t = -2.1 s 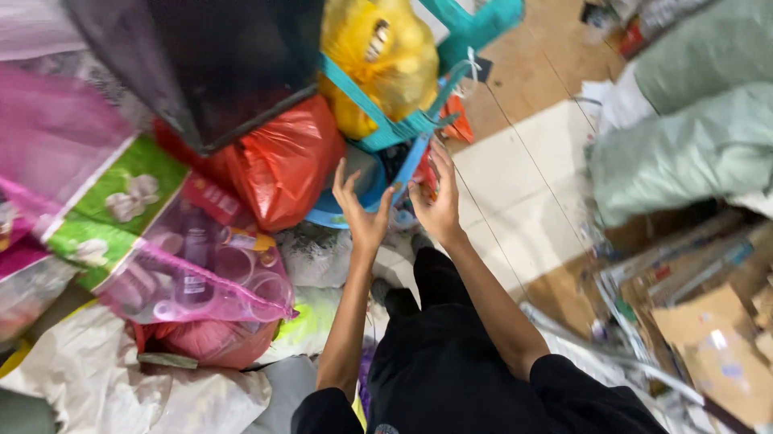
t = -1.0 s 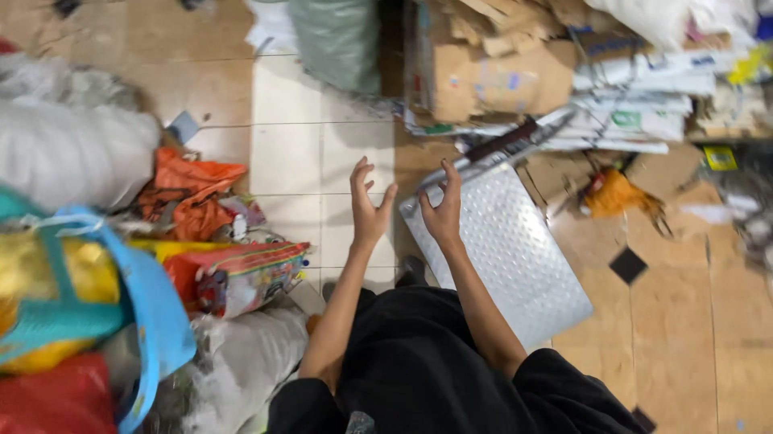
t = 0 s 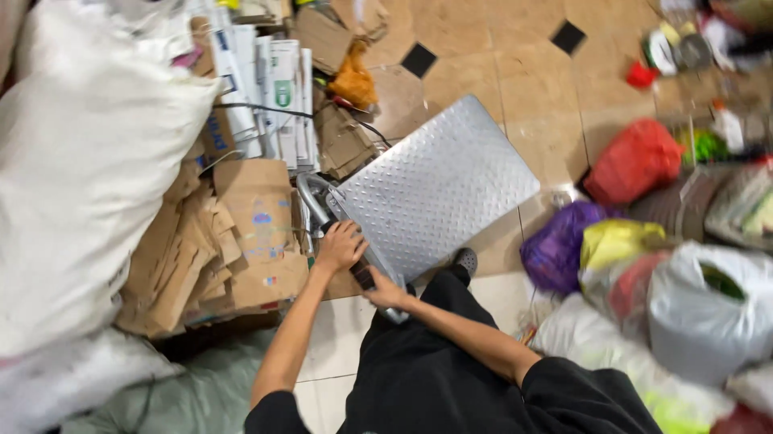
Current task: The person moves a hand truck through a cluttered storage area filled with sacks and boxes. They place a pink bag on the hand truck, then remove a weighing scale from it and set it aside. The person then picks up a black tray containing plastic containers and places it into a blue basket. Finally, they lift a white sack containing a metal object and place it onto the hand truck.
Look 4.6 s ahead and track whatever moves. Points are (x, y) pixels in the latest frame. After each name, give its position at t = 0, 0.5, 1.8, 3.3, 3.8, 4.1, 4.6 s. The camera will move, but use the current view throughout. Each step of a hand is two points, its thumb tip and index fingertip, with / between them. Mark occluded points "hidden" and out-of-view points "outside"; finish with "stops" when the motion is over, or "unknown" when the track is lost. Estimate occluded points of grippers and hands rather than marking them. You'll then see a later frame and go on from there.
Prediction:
metal platform hand truck: (425, 195) (460, 190) (493, 157) (448, 241) (430, 286) (424, 296) (431, 332)
left hand: (366, 242)/(358, 237) (420, 215)/(407, 218) (472, 216)/(482, 207) (407, 319)/(409, 312) (400, 394)/(403, 385) (392, 407)/(394, 399) outside
right hand: (360, 291)/(362, 267) (397, 256)/(406, 254) (497, 233)/(507, 224) (432, 338)/(435, 334) (429, 414)/(432, 408) (422, 431)/(424, 423) outside

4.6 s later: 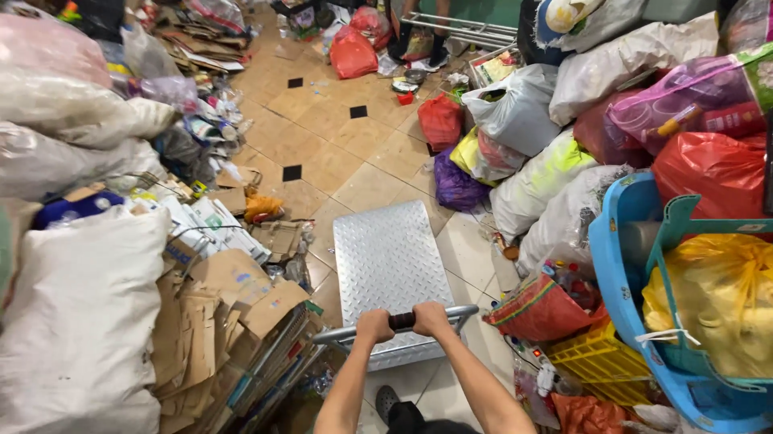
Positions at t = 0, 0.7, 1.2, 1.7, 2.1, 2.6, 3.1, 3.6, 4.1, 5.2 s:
metal platform hand truck: (391, 277) (384, 306) (365, 352) (371, 378) (409, 391) (452, 432) outside outside outside outside
left hand: (387, 330)/(386, 326) (370, 371)/(368, 366) (391, 419)/(389, 412) outside outside outside outside outside outside outside
right hand: (417, 323)/(417, 318) (401, 361)/(402, 356) (423, 412)/(426, 405) outside outside outside outside outside outside outside

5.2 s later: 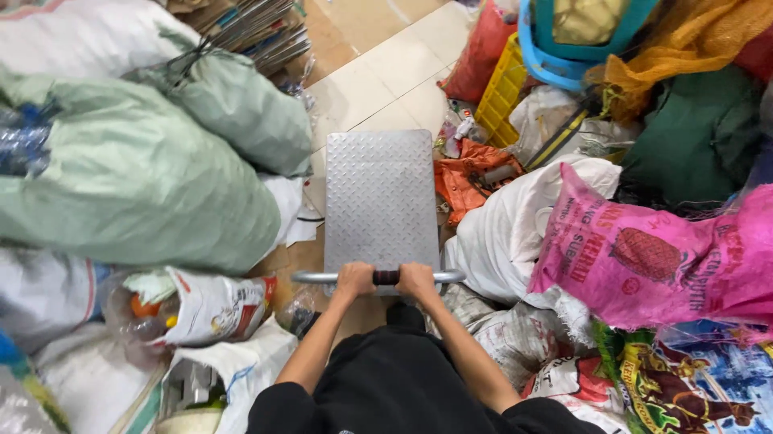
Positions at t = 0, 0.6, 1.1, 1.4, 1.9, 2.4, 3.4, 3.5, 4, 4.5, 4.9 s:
metal platform hand truck: (380, 207) (366, 242) (390, 254) (396, 275) (396, 216) stops
white sack of metal scrap: (227, 386) (227, 386) (227, 386) (227, 386) (227, 386) (202, 374) (240, 378) (237, 376) (236, 378) (225, 407) (166, 406)
left hand: (373, 283)/(370, 276) (381, 299)/(380, 296) (400, 309)/(399, 306) (415, 348)/(412, 329) outside outside outside outside outside outside outside
right hand: (400, 282)/(405, 276) (385, 308)/(391, 301) (411, 324)/(411, 312) (424, 343)/(419, 325) (358, 418)/(340, 418) (245, 385)/(237, 367) (271, 357)/(283, 356) (272, 353)/(284, 353) (268, 351)/(278, 350) (248, 366)/(262, 368) (210, 370)/(233, 377)

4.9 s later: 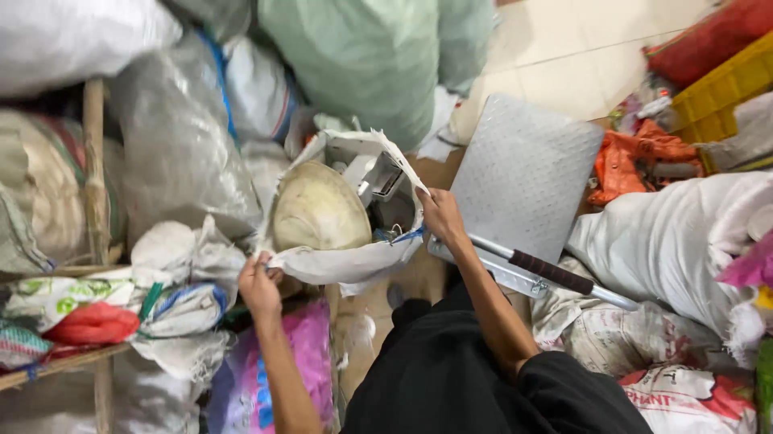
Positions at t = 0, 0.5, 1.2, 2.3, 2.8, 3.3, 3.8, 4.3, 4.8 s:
metal platform hand truck: (519, 187) (519, 187) (519, 187) (519, 187) (565, 166) (558, 164) (573, 143) (586, 128) (604, 79)
white sack of metal scrap: (344, 211) (463, 94) (599, 202) (574, 232) (611, 216) stops
left hand: (264, 254)/(270, 259) (353, 83)/(351, 99) (541, 163)/(542, 172) (523, 221)/(514, 220) (566, 241)/(562, 227) (562, 223)/(555, 220) (581, 183)/(570, 185) (614, 134)/(601, 137) (656, 68)/(632, 68)
right hand: (420, 188)/(427, 206) (642, 125)/(619, 158) (687, 234)/(668, 249) (595, 275)/(594, 283) (628, 274)/(625, 280) (631, 261)/(630, 262) (653, 219)/(646, 222) (683, 168)/(676, 175) (684, 88)/(678, 108)

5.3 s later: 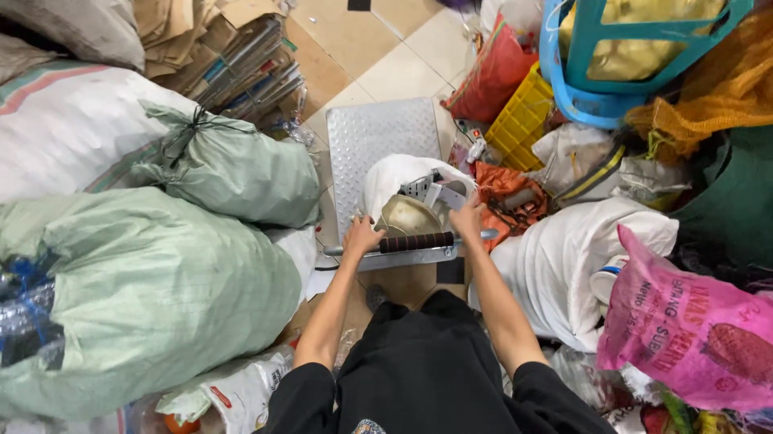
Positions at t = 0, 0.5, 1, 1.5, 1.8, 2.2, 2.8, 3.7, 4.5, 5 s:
metal platform hand truck: (386, 169) (386, 169) (386, 169) (386, 169) (386, 169) (386, 169) (390, 152) (388, 143) (387, 99) (378, 65)
white sack of metal scrap: (415, 199) (412, 202) (414, 208) (403, 205) (404, 208) (402, 200) (403, 184) (402, 171) (393, 118) (376, 68)
left hand: (385, 230)/(371, 219) (378, 225)/(373, 234) (364, 230)/(361, 234) (350, 226)/(349, 229) (356, 221)/(354, 221) (368, 210)/(360, 194) (391, 211)/(376, 191) (388, 190)/(373, 176) (375, 137)/(359, 126) (351, 83)/(341, 75)
right hand: (453, 209)/(479, 188) (459, 209)/(461, 205) (467, 206)/(466, 212) (460, 214)/(461, 217) (455, 225)/(454, 229) (448, 214)/(453, 200) (421, 208)/(427, 194) (423, 191)/(430, 181) (418, 128)/(424, 131) (395, 80)/(402, 84)

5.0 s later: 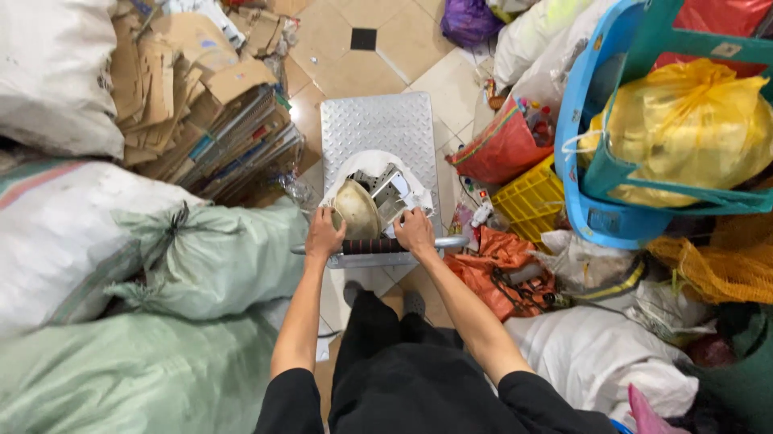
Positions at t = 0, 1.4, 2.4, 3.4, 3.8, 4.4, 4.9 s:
metal platform hand truck: (379, 163) outside outside outside outside stops
white sack of metal scrap: (374, 197) (374, 65) outside outside outside outside outside
left hand: (344, 220)/(333, 209) (349, 86)/(343, 86) outside outside outside outside outside
right hand: (395, 218)/(403, 220) (395, 79)/(400, 84) outside outside outside outside outside

